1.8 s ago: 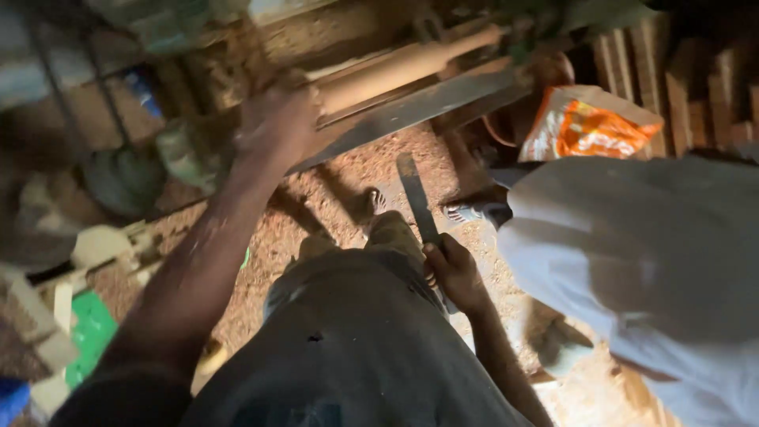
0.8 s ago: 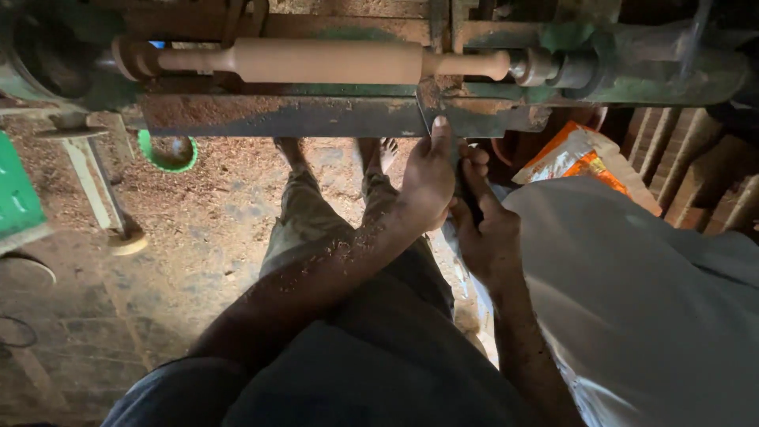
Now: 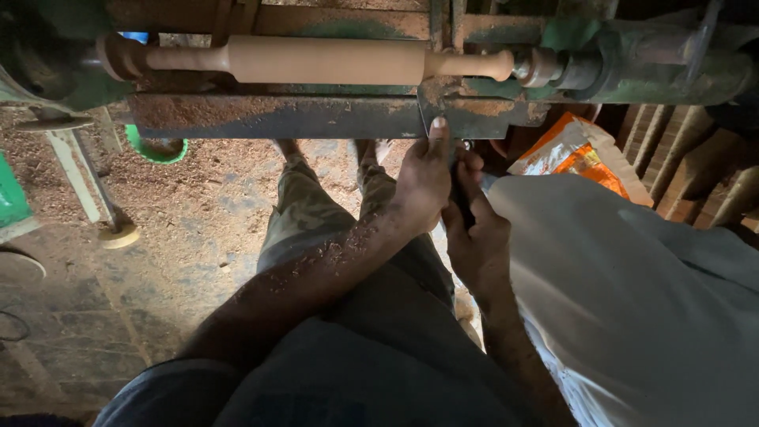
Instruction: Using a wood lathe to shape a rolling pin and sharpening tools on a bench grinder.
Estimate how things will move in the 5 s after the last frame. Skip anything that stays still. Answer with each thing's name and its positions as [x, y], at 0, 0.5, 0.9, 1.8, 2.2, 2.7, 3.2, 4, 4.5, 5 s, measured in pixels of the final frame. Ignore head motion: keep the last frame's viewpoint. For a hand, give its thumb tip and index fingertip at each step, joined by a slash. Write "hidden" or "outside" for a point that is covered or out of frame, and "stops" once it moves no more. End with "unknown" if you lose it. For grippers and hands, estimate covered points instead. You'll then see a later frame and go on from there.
left hand: [439, 117]/[465, 153] [452, 127]/[470, 158] [449, 133]/[478, 154] [443, 134]/[468, 167] [446, 137]/[469, 165] [446, 134]/[468, 163] [447, 135]/[467, 166] [449, 135]/[466, 164] [442, 133]/[460, 158] [429, 128]/[451, 158]
right hand: [446, 201]/[467, 163] [449, 210]/[472, 177] [462, 208]/[481, 172] [451, 213]/[470, 180] [454, 214]/[473, 181] [447, 215]/[469, 181] [447, 216]/[468, 181] [442, 215]/[460, 183] [437, 208]/[457, 176] [439, 205]/[454, 170]

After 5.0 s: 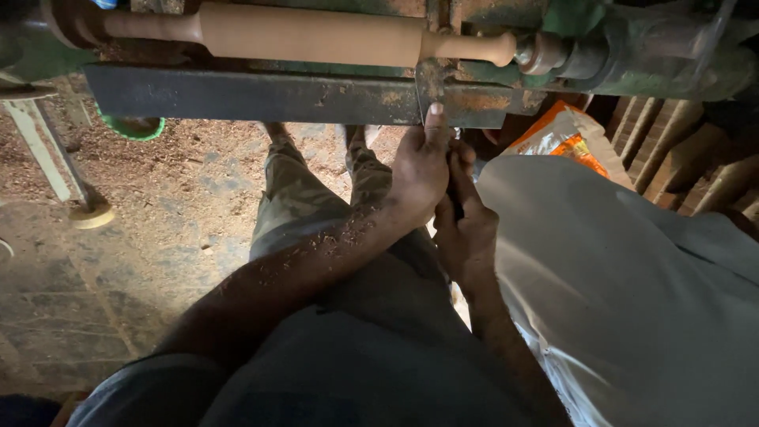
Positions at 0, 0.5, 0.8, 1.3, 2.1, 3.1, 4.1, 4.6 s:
flat dark steel chisel: [441, 136] [441, 136] [442, 134] [443, 133] [444, 130] [581, 163] [582, 140] [536, 189]
left hand: [435, 107]/[456, 140] [433, 105]/[461, 139] [433, 105]/[458, 140] [437, 104]/[457, 146] [450, 107]/[463, 143] [634, 84]/[643, 65] [623, 158]/[608, 159] [546, 155]/[549, 147]
right hand: [442, 190]/[459, 153] [443, 188]/[459, 153] [439, 188]/[455, 155] [438, 191]/[456, 154] [439, 195]/[457, 155] [598, 218]/[628, 187] [618, 204]/[644, 169] [572, 240]/[575, 199]

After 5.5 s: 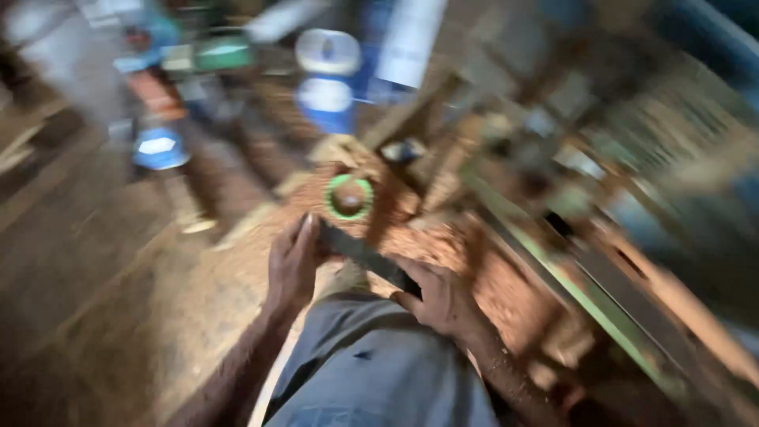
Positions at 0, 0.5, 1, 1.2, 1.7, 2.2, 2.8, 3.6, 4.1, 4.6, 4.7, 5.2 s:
flat dark steel chisel: [368, 257] [222, 90] [270, 101] stops
wide chisel with wooden handle: hidden [123, 99] [152, 97] [164, 104] [200, 128] [491, 229] [659, 291] [667, 272] stops
left hand: [310, 215]/[325, 220] [142, 127]/[126, 123] [182, 129]/[183, 135] [138, 122]/[158, 134] [135, 89]/[147, 91] [469, 167]/[466, 175] [665, 273]/[659, 280] [667, 261]/[660, 284] [670, 260]/[658, 277] stops
right hand: [391, 297]/[385, 250] [207, 112]/[215, 78] [166, 104]/[187, 112] [161, 100]/[164, 116] [247, 182]/[244, 147] [490, 282]/[501, 244] [622, 311]/[646, 301] [638, 298]/[651, 291] [641, 295]/[661, 290] [640, 297]/[658, 291] [639, 297]/[655, 291] [641, 294]/[665, 289]

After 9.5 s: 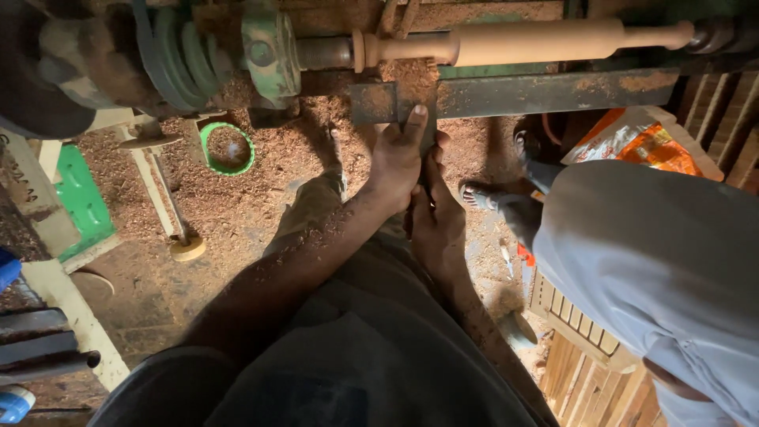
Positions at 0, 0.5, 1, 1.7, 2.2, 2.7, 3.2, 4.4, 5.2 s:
wide chisel with wooden handle: [420, 128] [430, 184] [419, 132] [414, 129] [414, 131] [399, 185] [324, 162] [60, 408] [20, 393]
pointed steel turning tool with dark socket handle: [45, 368] [45, 368] [45, 368] [45, 368] [45, 368] [45, 368] [45, 368] [43, 382] [100, 347]
left hand: [420, 108]/[431, 134] [353, 107]/[403, 129] [397, 106]/[422, 121] [399, 104]/[423, 131] [398, 106]/[416, 128] [334, 118]/[363, 125] [300, 271]/[296, 271] outside outside
right hand: [418, 188]/[428, 153] [429, 227]/[444, 191] [406, 196]/[420, 165] [405, 192]/[418, 161] [404, 194]/[417, 162] [420, 243]/[430, 208] [360, 235]/[356, 194] outside outside/[55, 416]

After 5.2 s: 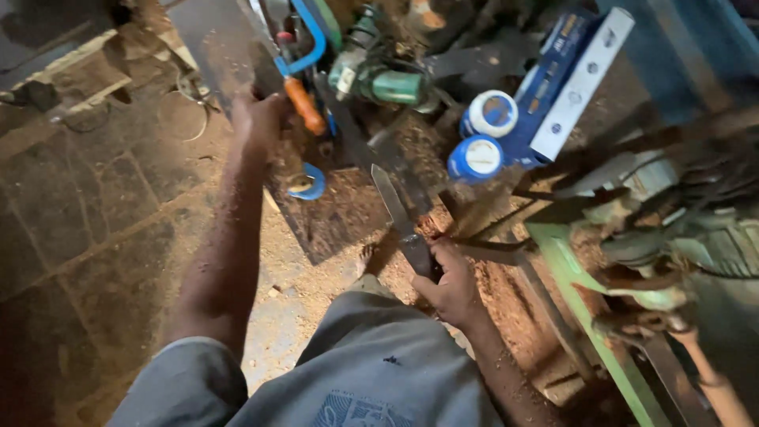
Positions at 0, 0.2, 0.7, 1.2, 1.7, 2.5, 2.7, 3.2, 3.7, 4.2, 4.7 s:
wide chisel with wooden handle: [279, 136] [276, 119] [287, 122] [287, 122] [287, 122] [287, 122] [287, 122] [287, 122] hidden hidden hidden
pointed steel turning tool with dark socket handle: [406, 231] [433, 257] [482, 303] [470, 273] [351, 127] [334, 151] stops
narrow steel turning tool with dark socket handle: [240, 166] [240, 166] [240, 166] [240, 166] [253, 100] [534, 249] [584, 331] outside outside outside outside
left hand: [284, 98]/[286, 94] [291, 102]/[291, 88] [485, 265]/[499, 247] [419, 208]/[422, 183] [257, 152]/[242, 139] [442, 226]/[450, 200] [541, 249]/[572, 214] outside/[701, 420] [663, 393]/[656, 403] [670, 386]/[659, 400] [677, 386]/[666, 407]
right hand: [417, 276]/[423, 260] [436, 304]/[436, 280] [508, 345]/[468, 330] [497, 321]/[455, 298] [356, 169]/[367, 130] [489, 261]/[483, 236] [536, 330]/[522, 297] outside [600, 410]/[621, 405] [647, 417]/[630, 402] [624, 409]/[628, 401]

